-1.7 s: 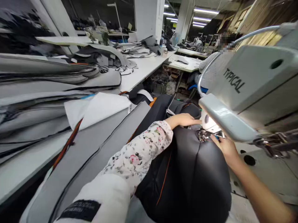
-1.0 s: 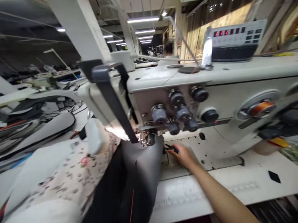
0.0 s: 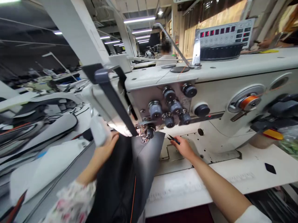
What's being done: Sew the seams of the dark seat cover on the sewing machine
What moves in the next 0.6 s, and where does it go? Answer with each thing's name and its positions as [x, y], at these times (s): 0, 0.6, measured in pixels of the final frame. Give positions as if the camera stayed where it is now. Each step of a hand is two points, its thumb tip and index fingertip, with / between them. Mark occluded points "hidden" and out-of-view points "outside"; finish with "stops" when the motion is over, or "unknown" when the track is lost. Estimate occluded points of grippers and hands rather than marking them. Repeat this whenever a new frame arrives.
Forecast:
dark seat cover with orange stripe and gray backing: [116, 180] [106, 186]
left hand: [121, 150]/[121, 146] [116, 199]/[119, 182]

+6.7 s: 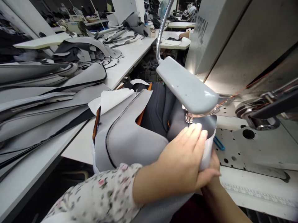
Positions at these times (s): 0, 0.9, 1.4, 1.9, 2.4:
dark seat cover with orange stripe and gray backing: [151, 130] [151, 130] [150, 130] [147, 133] [143, 132]
blue thread snips: [218, 143] [218, 143] [218, 143] [218, 143] [227, 149]
left hand: [220, 177]/[204, 135] [218, 167]/[206, 134] [214, 181]/[207, 142] [212, 161]/[207, 132] [207, 156]/[211, 133]
right hand: [198, 141]/[191, 133] [199, 137]/[197, 132] [193, 150]/[190, 140] [197, 139]/[194, 129] [223, 162]/[221, 153]

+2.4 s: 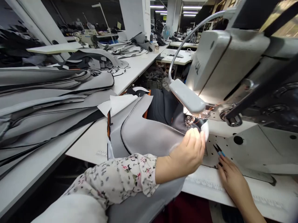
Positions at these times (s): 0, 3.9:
dark seat cover with orange stripe and gray backing: [149, 133] [152, 139]
blue thread snips: [221, 154] [237, 167]
left hand: [202, 154]/[205, 134] outside/[150, 222]
right hand: [218, 166]/[216, 159] [109, 172]/[113, 160]

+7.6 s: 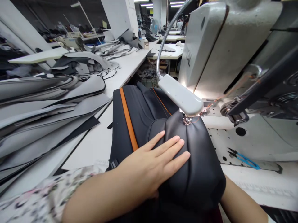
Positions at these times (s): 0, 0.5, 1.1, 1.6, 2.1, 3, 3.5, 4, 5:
dark seat cover with orange stripe and gray backing: [163, 139] [161, 136] [162, 139] [162, 136] [162, 140] [160, 145] [156, 141] [154, 138] [159, 142]
left hand: [164, 187]/[186, 156] [175, 167]/[185, 156] [180, 172]/[188, 158] [177, 159]/[187, 149] [176, 139]/[187, 135] [179, 131]/[191, 130] unknown

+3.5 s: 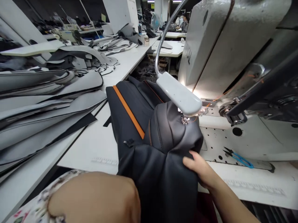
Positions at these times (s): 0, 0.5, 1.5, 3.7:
dark seat cover with orange stripe and gray backing: [154, 139] [151, 137] [157, 141] [162, 132]
right hand: [181, 162]/[175, 156] [182, 197]/[172, 177] [207, 136]/[192, 127] unknown

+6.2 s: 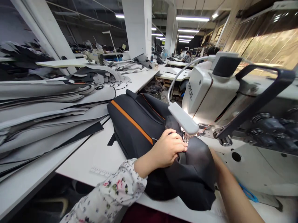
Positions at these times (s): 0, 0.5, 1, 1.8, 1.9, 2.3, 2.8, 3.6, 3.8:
dark seat cover with orange stripe and gray backing: [161, 142] [158, 143] [161, 142] [158, 142] [157, 142] [157, 142] [158, 139] [155, 139] [154, 139]
left hand: [180, 151]/[187, 153] [179, 169]/[192, 168] [175, 164]/[178, 170] [175, 166]/[181, 161] [174, 165]/[181, 161] [178, 158]/[184, 155] [176, 149]/[182, 151] [179, 178]/[175, 171] [182, 178]/[186, 157]

